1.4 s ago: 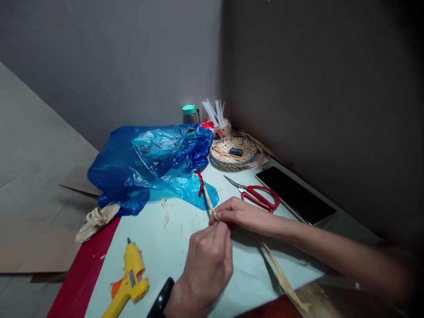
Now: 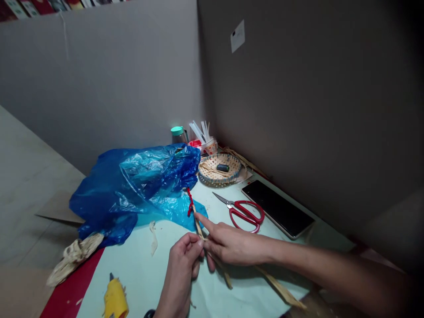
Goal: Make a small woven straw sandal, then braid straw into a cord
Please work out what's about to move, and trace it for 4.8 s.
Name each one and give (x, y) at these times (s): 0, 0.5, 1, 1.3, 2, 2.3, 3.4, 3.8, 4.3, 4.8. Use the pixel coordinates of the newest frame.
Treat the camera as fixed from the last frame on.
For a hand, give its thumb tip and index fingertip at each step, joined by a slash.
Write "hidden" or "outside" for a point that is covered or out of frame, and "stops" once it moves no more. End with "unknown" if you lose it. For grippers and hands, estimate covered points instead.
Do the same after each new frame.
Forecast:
loose straw strip: hidden hidden hidden hidden hidden hidden hidden (247, 153) (243, 159) (237, 160)
right hand: (202, 247)/(193, 217) (202, 244)/(191, 217) (214, 193)/(207, 189) (213, 173)/(215, 170) (213, 169)/(214, 164) (210, 155)/(212, 150) (238, 170)/(240, 164) (242, 159)/(246, 155) (238, 159)/(240, 155) (234, 166)/(235, 159)

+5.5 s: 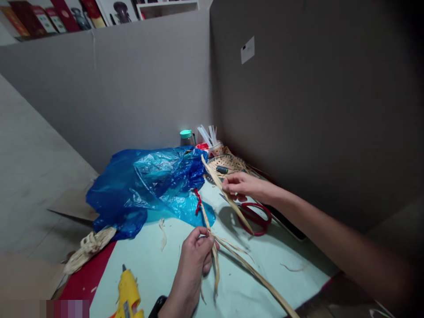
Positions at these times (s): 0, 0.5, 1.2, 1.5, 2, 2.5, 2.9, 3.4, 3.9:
straw braid with red tie: (210, 232) (213, 239) (212, 239) (215, 236) (214, 238) (214, 242) (215, 244) (214, 242) (213, 246)
loose straw strip: (227, 194) (224, 233) (219, 241) (222, 236) (223, 237) (219, 240) (223, 236) (221, 242) (219, 247)
right hand: (221, 188)/(227, 193) (221, 229)/(220, 228) (217, 235)/(222, 237) (218, 235)/(223, 235) (220, 238)/(217, 232) (220, 237)/(220, 236) (223, 228)/(222, 231) (218, 235)/(220, 237) (216, 237)/(219, 238)

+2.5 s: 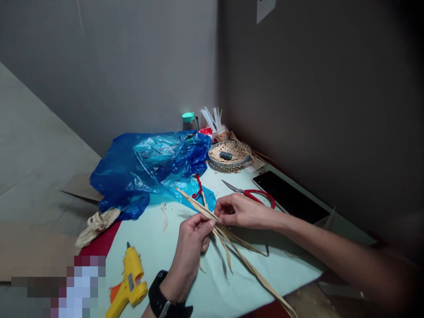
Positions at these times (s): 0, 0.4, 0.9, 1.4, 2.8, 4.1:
right hand: (220, 222)/(220, 221) (223, 214)/(223, 216) (218, 220)/(220, 222) (216, 222)/(219, 223) (214, 218)/(217, 219) (253, 262)/(244, 256)

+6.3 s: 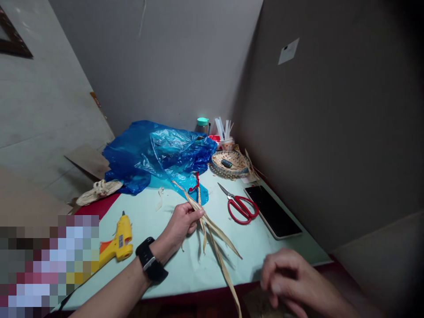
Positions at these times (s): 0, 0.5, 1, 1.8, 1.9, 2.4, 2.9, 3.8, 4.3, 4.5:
straw braid with red tie: (201, 217) (202, 216) (204, 210) stops
loose straw strip: (208, 221) (207, 218) (237, 197) (237, 223) (236, 222) (236, 228) (236, 246) (234, 250) (230, 254) (225, 254)
left hand: (208, 211)/(203, 214) (207, 209)/(202, 212) (208, 210)/(207, 207) (209, 212)/(206, 209) (209, 211)/(207, 210) (204, 206)/(204, 210) (203, 205)/(207, 208) (204, 208)/(209, 208) (205, 208)/(209, 209) (206, 208)/(206, 210)
right hand: (265, 290)/(265, 303) (229, 236)/(212, 233) (247, 198)/(237, 196) (210, 210)/(214, 218) (212, 210)/(216, 221) (215, 202)/(222, 219) (209, 219)/(216, 237) (212, 216)/(213, 230) (209, 218)/(208, 234) (208, 218)/(211, 235)

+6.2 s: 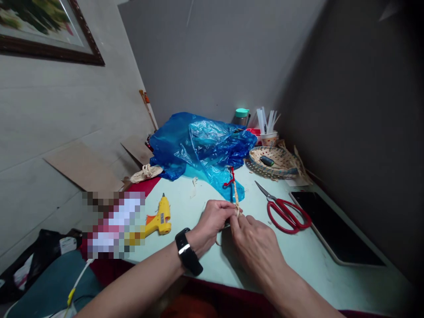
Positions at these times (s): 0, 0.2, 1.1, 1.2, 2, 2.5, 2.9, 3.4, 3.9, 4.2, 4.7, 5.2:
loose straw strip: hidden hidden (211, 253) (211, 254) (213, 263) (213, 258) (214, 253) (215, 247) (211, 259) (211, 260) (211, 259) (208, 251)
left hand: (240, 214)/(243, 214) (243, 212)/(243, 212) (241, 213)/(242, 209) (239, 213)/(240, 208) (229, 212)/(235, 218) (247, 239)/(250, 231) (247, 240)/(249, 231) (245, 207)/(246, 208) (243, 215)/(240, 222) (244, 215)/(242, 226) (242, 217)/(244, 219) (239, 215)/(242, 213)
right hand: (243, 225)/(234, 224) (241, 228)/(232, 223) (234, 210)/(226, 208) (234, 212)/(226, 207) (233, 208)/(235, 224) (234, 210)/(228, 210) unknown

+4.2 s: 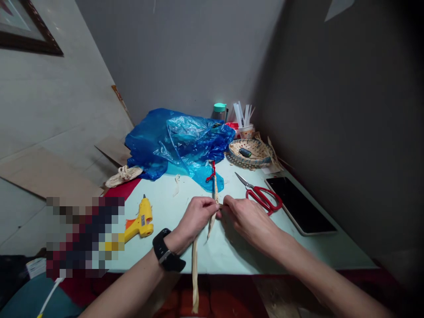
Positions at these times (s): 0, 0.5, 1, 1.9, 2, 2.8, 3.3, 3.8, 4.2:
loose straw strip: (195, 254) (195, 253) (191, 246) (182, 249) (182, 256) (206, 248) (196, 250) (191, 251) (194, 250)
left hand: (224, 206)/(223, 216) (222, 208)/(225, 210) (219, 206)/(223, 204) (215, 207)/(215, 212) (213, 207)/(214, 215) (220, 201)/(221, 203) (224, 207)/(221, 212) stops
right hand: (228, 209)/(229, 214) (226, 226)/(218, 216) (218, 198)/(215, 197) (217, 203)/(225, 220) (217, 203)/(223, 220) (219, 205)/(220, 219) (222, 210)/(222, 210) (226, 208)/(227, 218) (226, 207)/(227, 216)

